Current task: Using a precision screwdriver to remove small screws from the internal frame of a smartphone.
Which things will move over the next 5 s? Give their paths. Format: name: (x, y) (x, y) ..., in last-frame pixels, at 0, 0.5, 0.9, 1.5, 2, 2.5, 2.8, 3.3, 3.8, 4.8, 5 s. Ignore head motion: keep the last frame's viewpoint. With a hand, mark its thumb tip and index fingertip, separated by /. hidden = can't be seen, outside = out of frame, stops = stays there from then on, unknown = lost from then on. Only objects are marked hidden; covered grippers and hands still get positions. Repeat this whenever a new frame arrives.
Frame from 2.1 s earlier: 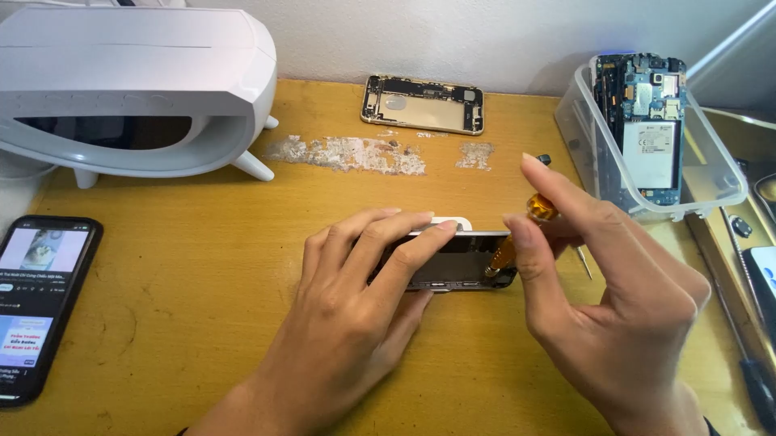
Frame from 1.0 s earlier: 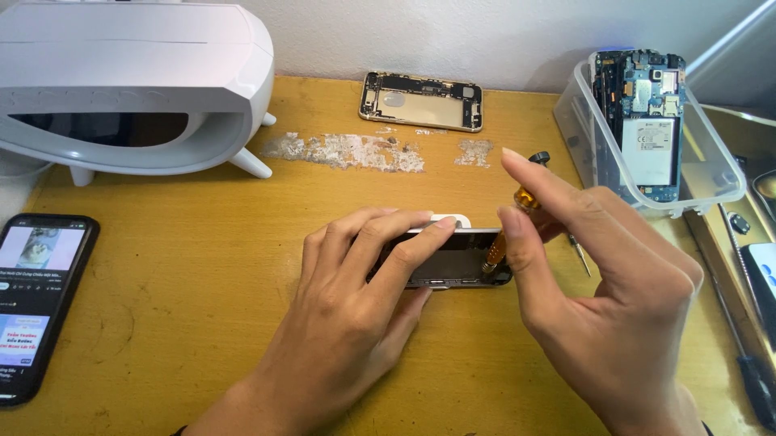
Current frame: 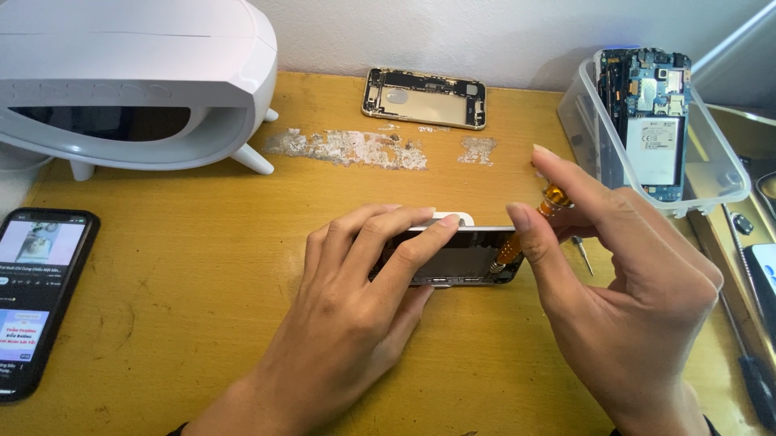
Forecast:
gold precision screwdriver: (525, 233) (526, 232) (526, 231) (523, 234) (518, 232) (520, 232) (516, 232) (515, 233) (512, 238) stops
right hand: (518, 199)/(544, 155) (520, 199)/(543, 160) (519, 199)/(543, 159) (515, 196)/(543, 161) (522, 202)/(533, 156) (517, 196)/(536, 159) (518, 204)/(522, 157) (514, 205)/(517, 155) (493, 216)/(519, 165) (511, 221)/(505, 158) (500, 219)/(508, 165)

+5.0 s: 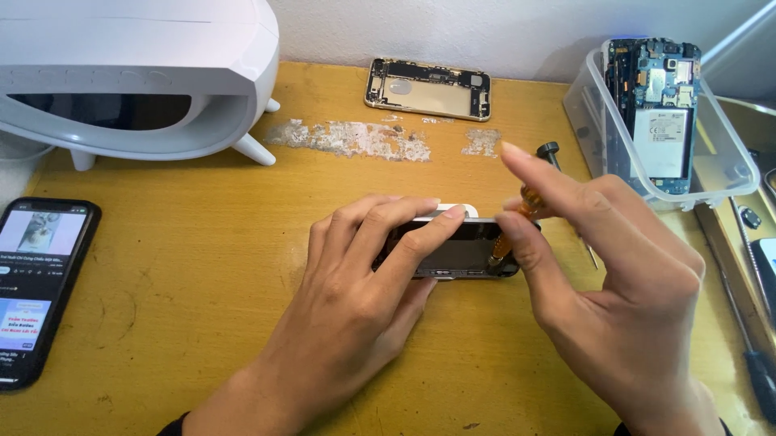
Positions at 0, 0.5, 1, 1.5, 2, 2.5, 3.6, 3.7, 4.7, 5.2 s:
gold precision screwdriver: (513, 228) (515, 226) (519, 225) (517, 225) (523, 221) (517, 225) (523, 228) (517, 230) (532, 227) (532, 228)
right hand: (505, 209)/(514, 154) (522, 207)/(517, 149) (526, 212)/(527, 141) (519, 211)/(519, 145) (531, 208)/(537, 137) (529, 206)/(518, 146) (516, 206)/(548, 150) (514, 204)/(543, 154) (524, 197)/(551, 152) (522, 197)/(546, 154)

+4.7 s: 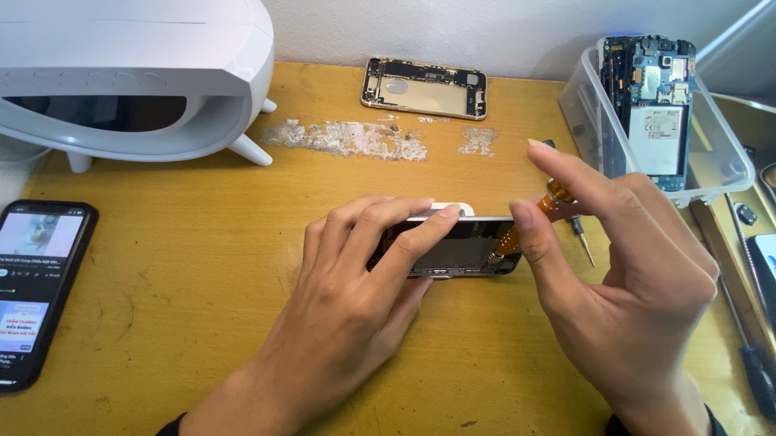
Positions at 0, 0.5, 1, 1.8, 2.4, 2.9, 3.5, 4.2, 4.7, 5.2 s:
gold precision screwdriver: (526, 225) (526, 226) (526, 226) (515, 223) (516, 223) (512, 227) (511, 231) (509, 232) stops
right hand: (518, 196)/(544, 150) (516, 196)/(539, 153) (516, 196)/(541, 155) (513, 202)/(518, 148) (506, 204)/(519, 147) (494, 208)/(506, 158) (498, 208)/(530, 165) (497, 207)/(525, 166) (499, 209)/(527, 165) (486, 209)/(513, 165)

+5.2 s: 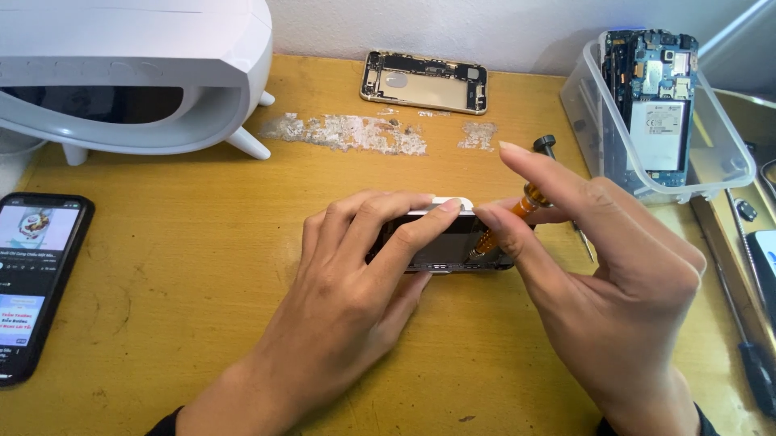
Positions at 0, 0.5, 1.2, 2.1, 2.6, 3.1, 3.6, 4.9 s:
gold precision screwdriver: (506, 224) (503, 219) (495, 221) (496, 220) (495, 223) (506, 221) (501, 215) (535, 270)
left hand: (419, 273)/(453, 206) (419, 273)/(453, 206) (420, 271)/(454, 204) (419, 273)/(454, 206) (419, 271)/(457, 208) (422, 272)/(457, 206) (421, 271)/(458, 207) (487, 332)/(495, 324)
right hand: (487, 202)/(514, 157) (485, 206)/(506, 146) (495, 211)/(496, 144) (493, 211)/(500, 143) (500, 212)/(494, 151) (480, 213)/(508, 156) (495, 205)/(503, 140) (560, 234)/(547, 197)

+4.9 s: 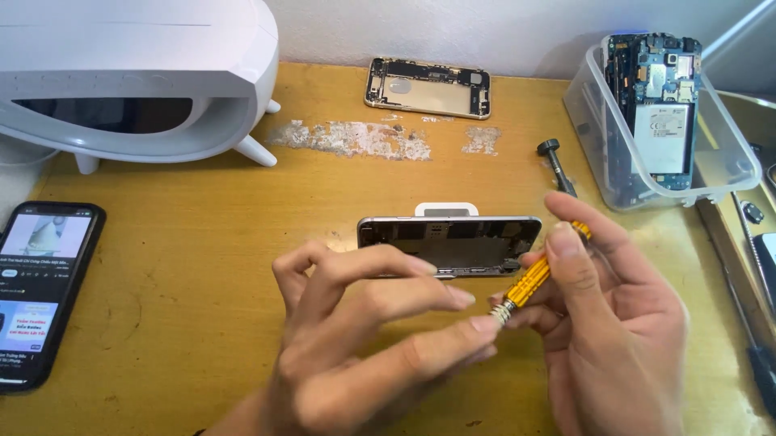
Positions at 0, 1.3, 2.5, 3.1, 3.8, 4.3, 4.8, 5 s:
gold precision screwdriver: (537, 274) (541, 379) (527, 227) (509, 235) (510, 234) (491, 229) (473, 221) (476, 218)
left hand: (488, 336)/(496, 328) (501, 355)/(544, 422) (415, 252)/(412, 199) (429, 281)/(435, 203) (420, 277)/(433, 203) stops
right hand: (561, 237)/(548, 201) (559, 352)/(532, 315) (494, 238)/(569, 175) (478, 243)/(533, 196) (480, 243)/(531, 199) (469, 214)/(496, 176) (444, 209)/(468, 156) (479, 195)/(475, 142)

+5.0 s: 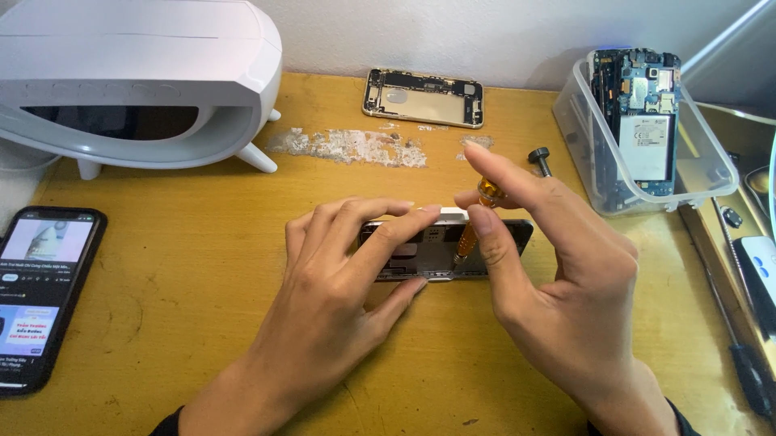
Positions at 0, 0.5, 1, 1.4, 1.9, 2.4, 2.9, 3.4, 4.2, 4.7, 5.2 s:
gold precision screwdriver: (474, 225) (477, 223) (476, 233) (480, 228) (478, 228) (471, 240) (487, 227) (479, 222) (473, 229) (453, 224) (464, 224)
right hand: (477, 203)/(473, 154) (447, 225)/(468, 172) (463, 218)/(479, 173) (460, 217)/(480, 170) (477, 217)/(478, 163) (460, 227)/(463, 180) (466, 222)/(491, 173) (469, 216)/(474, 163) (470, 218)/(484, 173) (438, 212)/(447, 167) (446, 209)/(460, 162)

